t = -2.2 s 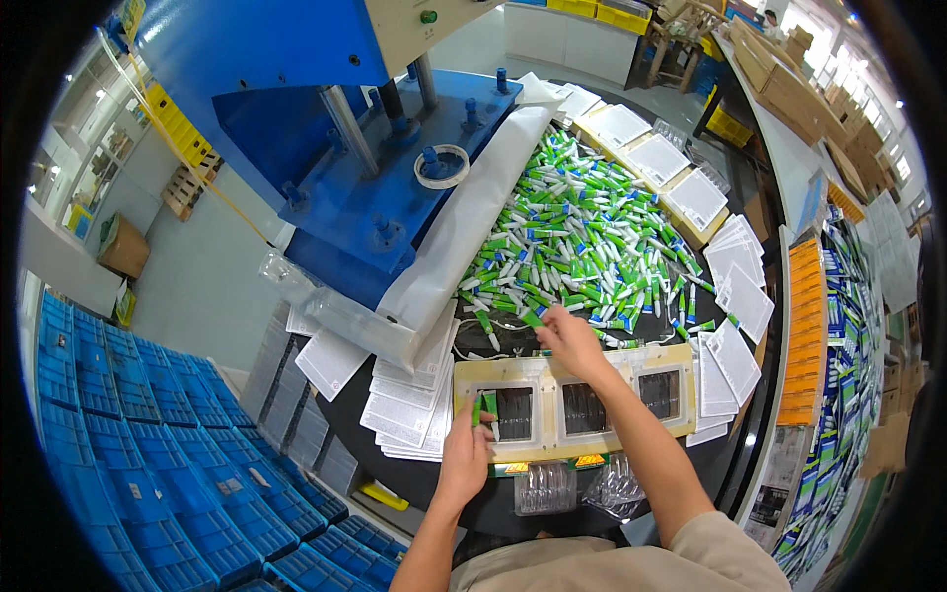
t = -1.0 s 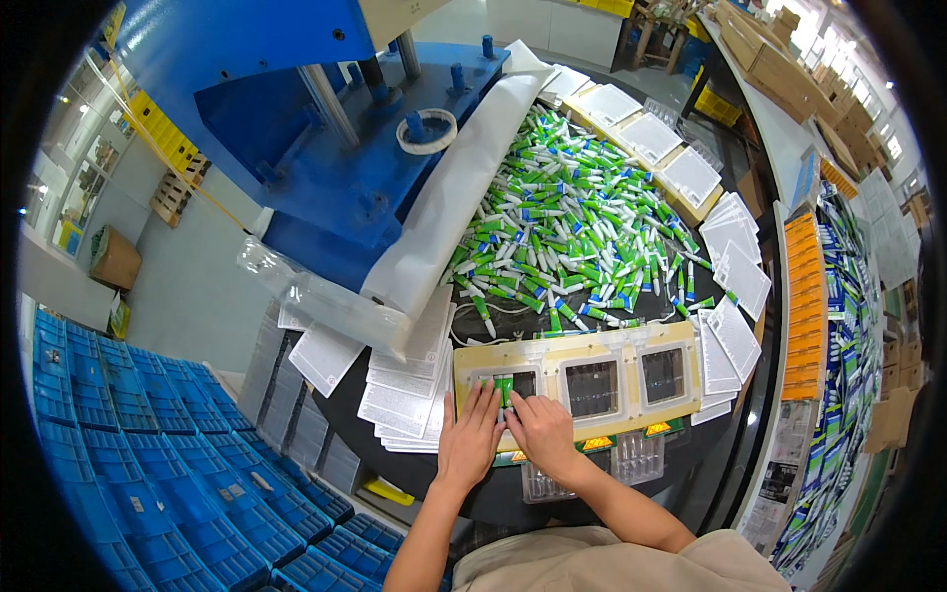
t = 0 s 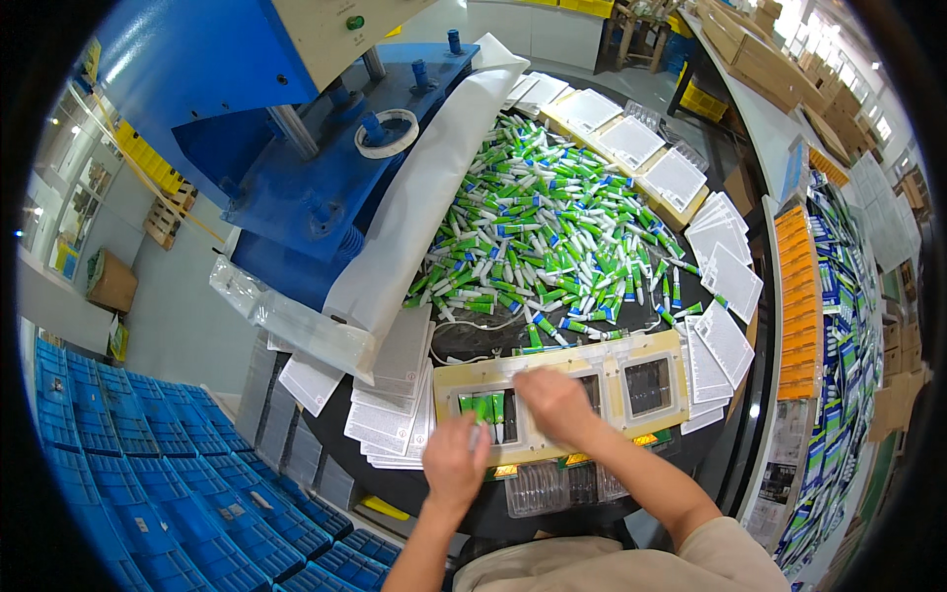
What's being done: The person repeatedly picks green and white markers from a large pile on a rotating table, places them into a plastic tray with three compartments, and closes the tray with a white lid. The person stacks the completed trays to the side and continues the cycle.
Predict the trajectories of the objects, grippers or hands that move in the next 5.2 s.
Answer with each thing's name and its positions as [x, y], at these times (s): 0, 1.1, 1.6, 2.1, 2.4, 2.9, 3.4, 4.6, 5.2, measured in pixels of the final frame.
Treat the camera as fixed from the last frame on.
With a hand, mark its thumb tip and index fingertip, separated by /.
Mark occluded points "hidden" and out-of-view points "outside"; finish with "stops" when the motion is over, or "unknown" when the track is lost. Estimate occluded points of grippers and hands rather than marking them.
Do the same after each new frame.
green and white tube: [478, 419] hidden [499, 416] stops
green and white tube: [519, 379] [555, 405] stops
green and white tube: hidden hidden [598, 357] [560, 400] stops
green and white tube: hidden hidden hidden hidden hidden [596, 345] [579, 402] stops
green and white tube: hidden hidden hidden hidden hidden hidden hidden [577, 318] [583, 396]
left hand: [484, 426]/[473, 413] [523, 413]/[513, 391] [529, 354]/[532, 346] [515, 350]/[516, 342] [511, 340]/[511, 332] [554, 413]/[527, 404] [552, 420]/[537, 413] [562, 413]/[541, 427] [546, 421]/[538, 393]
right hand: [522, 392]/[519, 374] [563, 373]/[566, 360] [601, 377]/[603, 359] [556, 426]/[561, 403] [578, 376]/[586, 362] [599, 360]/[604, 347] [582, 435]/[576, 416] [580, 328]/[580, 317] [588, 420]/[579, 401]

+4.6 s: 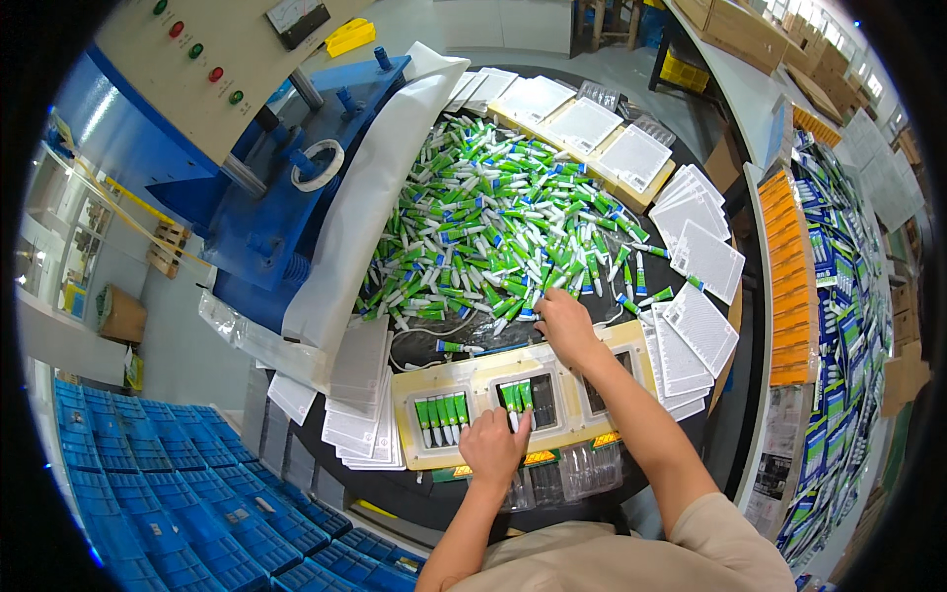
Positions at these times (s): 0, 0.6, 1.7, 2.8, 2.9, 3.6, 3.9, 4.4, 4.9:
green and white tube: [533, 315] [536, 396] stops
green and white tube: [459, 348] [459, 348] [464, 348] [547, 398] [543, 397] [593, 379] [587, 372] [597, 378] [608, 385]
green and white tube: hidden hidden hidden [636, 305] [624, 345] [618, 376] [603, 369] [610, 375] [617, 382]
green and white tube: hidden hidden hidden hidden hidden [637, 282] [659, 300] [628, 378] [628, 378]
green and white tube: hidden hidden hidden hidden hidden hidden hidden [657, 295] [654, 328]
left hand: [524, 412]/[503, 426] [507, 421]/[496, 394] [452, 348]/[455, 339] [527, 387]/[539, 385] [530, 393]/[536, 388] [606, 411]/[612, 392] [606, 424]/[596, 389] [595, 411]/[586, 378] [559, 300]/[545, 294]
right hand: [542, 325]/[541, 314] [551, 418]/[538, 400] [566, 358]/[569, 347] [621, 321]/[628, 312] [615, 360]/[617, 346] [623, 272]/[634, 274] [640, 314]/[641, 300] [636, 360]/[640, 345] [648, 341]/[644, 328]

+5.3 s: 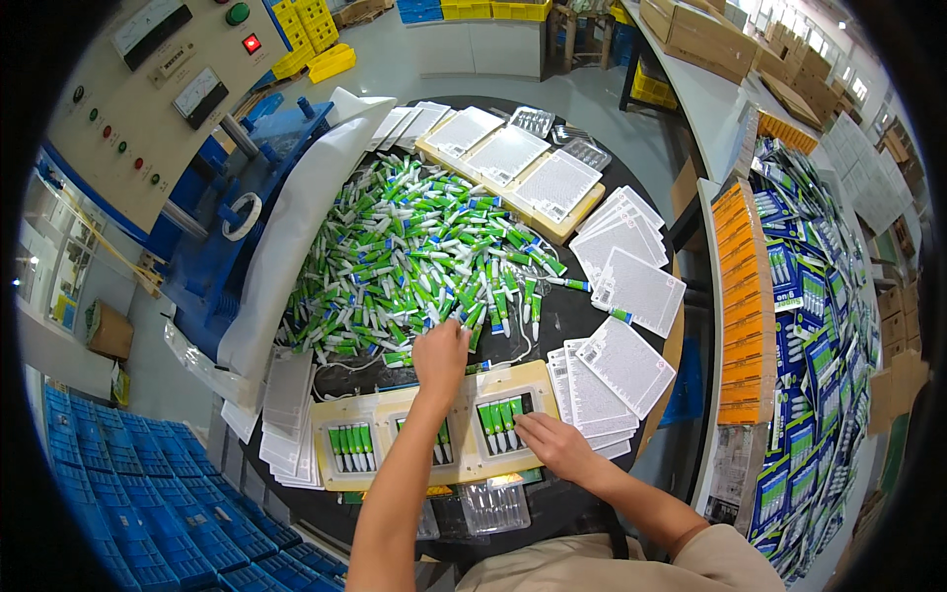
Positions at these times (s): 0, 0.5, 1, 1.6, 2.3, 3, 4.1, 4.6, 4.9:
green and white tube: [460, 318] [531, 416] [528, 422] [528, 422] hidden hidden hidden hidden hidden
white backing card: [626, 366] [626, 366] [626, 366] [623, 361] [513, 434] stops
white backing card: hidden hidden hidden [598, 390] [598, 390] [607, 369] [434, 441] stops
white backing card: hidden hidden [284, 401] [284, 401] [284, 401] [294, 395] [336, 462] [351, 456] [350, 458]
left hand: [468, 338]/[458, 339] [535, 467]/[527, 453] [428, 497]/[419, 489] [537, 465]/[528, 417] [309, 455]/[281, 429] [311, 423]/[301, 409] [368, 489]/[358, 469] [394, 498]/[392, 477] [384, 456]/[361, 425]
right hand: [532, 442]/[519, 424] [543, 452]/[530, 427] [555, 433]/[543, 413] [656, 390]/[637, 367] [528, 476]/[519, 456] [615, 416]/[610, 396] [430, 459]/[424, 425] [418, 454]/[423, 409] [407, 453]/[410, 408]

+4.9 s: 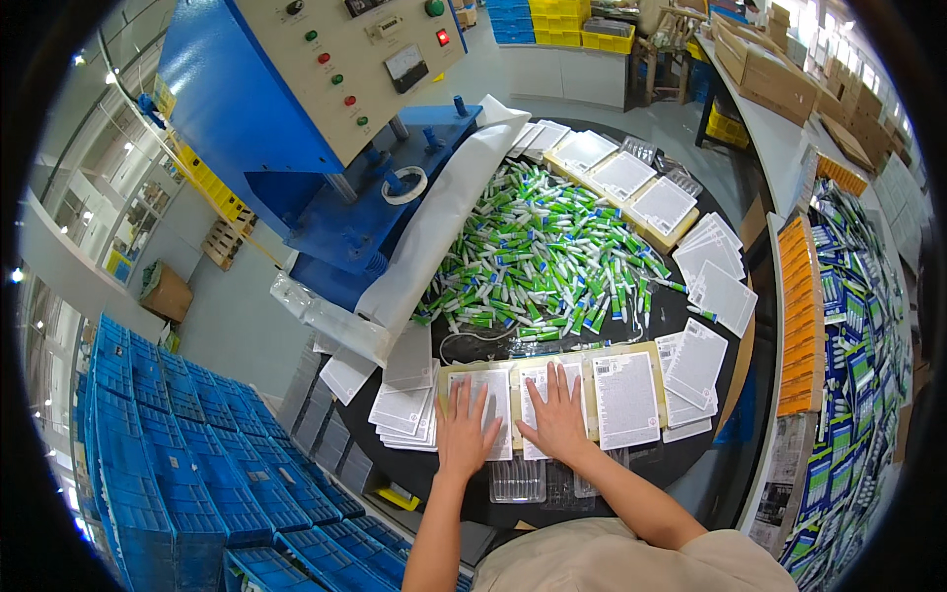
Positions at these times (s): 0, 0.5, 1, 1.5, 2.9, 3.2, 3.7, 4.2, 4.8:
sealed blister pack: hidden hidden hidden hidden [591, 389] [650, 355] [633, 377] [596, 476] [816, 516]
sealed blister pack: hidden hidden hidden hidden [656, 361] [656, 361] [630, 380] [577, 474] hidden
sealed blister pack: hidden hidden hidden hidden [527, 439] [527, 439] [505, 430] [756, 508] hidden
left hand: [499, 422]/[484, 391] [506, 417]/[486, 381] [576, 450]/[571, 411] [482, 414]/[474, 395] [338, 456]/[366, 448] [314, 427]/[335, 426] [509, 459]/[498, 424] [576, 443]/[592, 426] [481, 501]/[475, 486]
right hand: [519, 422]/[530, 380] [519, 422]/[531, 382] [594, 413]/[599, 377] [743, 358]/[754, 357] [585, 444]/[589, 414] [652, 417]/[652, 392] [619, 424]/[624, 401] [618, 453]/[613, 450] [802, 527]/[805, 527]

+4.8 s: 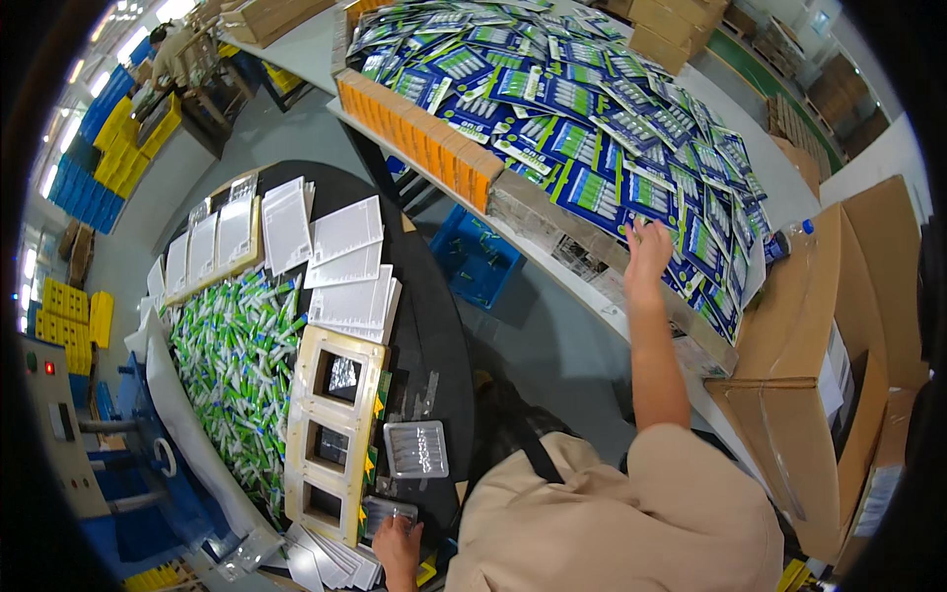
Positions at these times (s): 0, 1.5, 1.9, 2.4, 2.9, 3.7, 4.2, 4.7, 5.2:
clear plastic blister tray: hidden hidden [421, 482] [330, 501] [326, 500] stops
clear plastic blister tray: hidden hidden hidden hidden [404, 449] [328, 447] stops
clear plastic blister tray: hidden hidden hidden hidden hidden hidden [420, 431] [396, 404] [355, 370]
stack of clear blister trays: [416, 448] [416, 448] [412, 455] [432, 431] [415, 442] [411, 445] [419, 435] [415, 437] [399, 447]
left hand: [425, 529]/[406, 529] [552, 413]/[542, 403] [436, 507]/[428, 495] [369, 513]/[358, 505] [363, 502]/[349, 498] [358, 502]/[331, 503] [456, 455]/[440, 459] [447, 450]/[391, 464] [305, 468]/[289, 470]
right hand: [646, 223]/[651, 216] [528, 361]/[522, 359] [457, 449]/[414, 443] [469, 440]/[465, 434] [443, 448]/[442, 444] [365, 454]/[353, 454] [454, 445]/[443, 441] [394, 412]/[386, 418] [381, 386]/[371, 384]

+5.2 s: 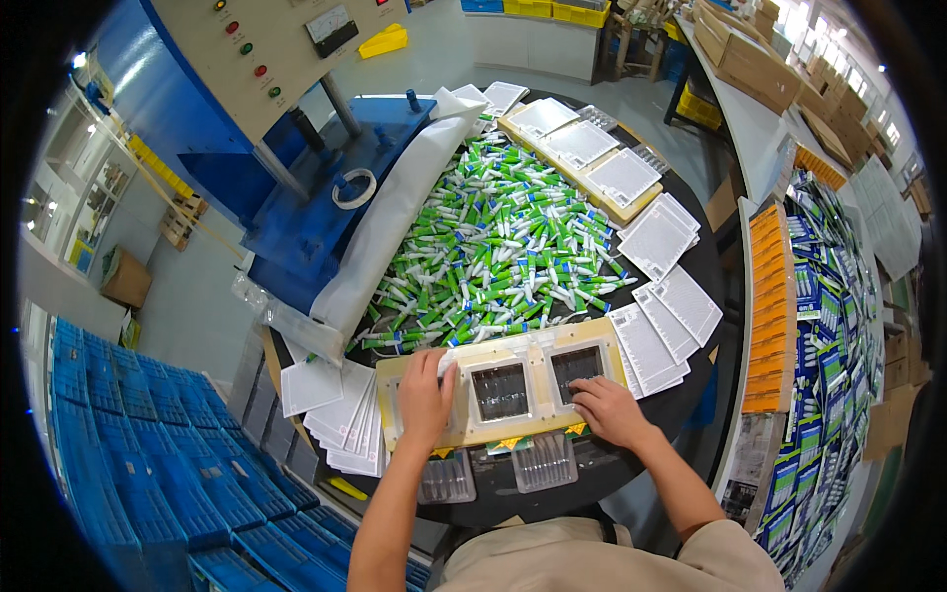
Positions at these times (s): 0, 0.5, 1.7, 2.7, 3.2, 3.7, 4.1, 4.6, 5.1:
green and white tube: hidden [500, 314] [397, 401] stops
green and white tube: hidden [418, 301] [368, 409] [408, 398] stops
green and white tube: hidden hidden hidden hidden hidden [440, 322] [448, 333] [442, 395] [441, 391]
green and white tube: hidden hidden hidden hidden hidden hidden [388, 331] [391, 413] [451, 390]
left hand: [453, 369]/[441, 353] [428, 312]/[434, 309] [392, 425]/[382, 413] [435, 432]/[430, 413] [428, 438]/[419, 414] [398, 390]/[393, 369] [385, 340]/[382, 331] [387, 414]/[389, 406] [454, 422]/[454, 408]
right hand: [581, 410]/[578, 400] [497, 323]/[499, 313] [413, 428]/[414, 409] [436, 410]/[439, 401] [430, 412]/[424, 397] [439, 329]/[438, 320] [457, 344]/[458, 333] [437, 405]/[443, 402] [481, 330]/[481, 326]

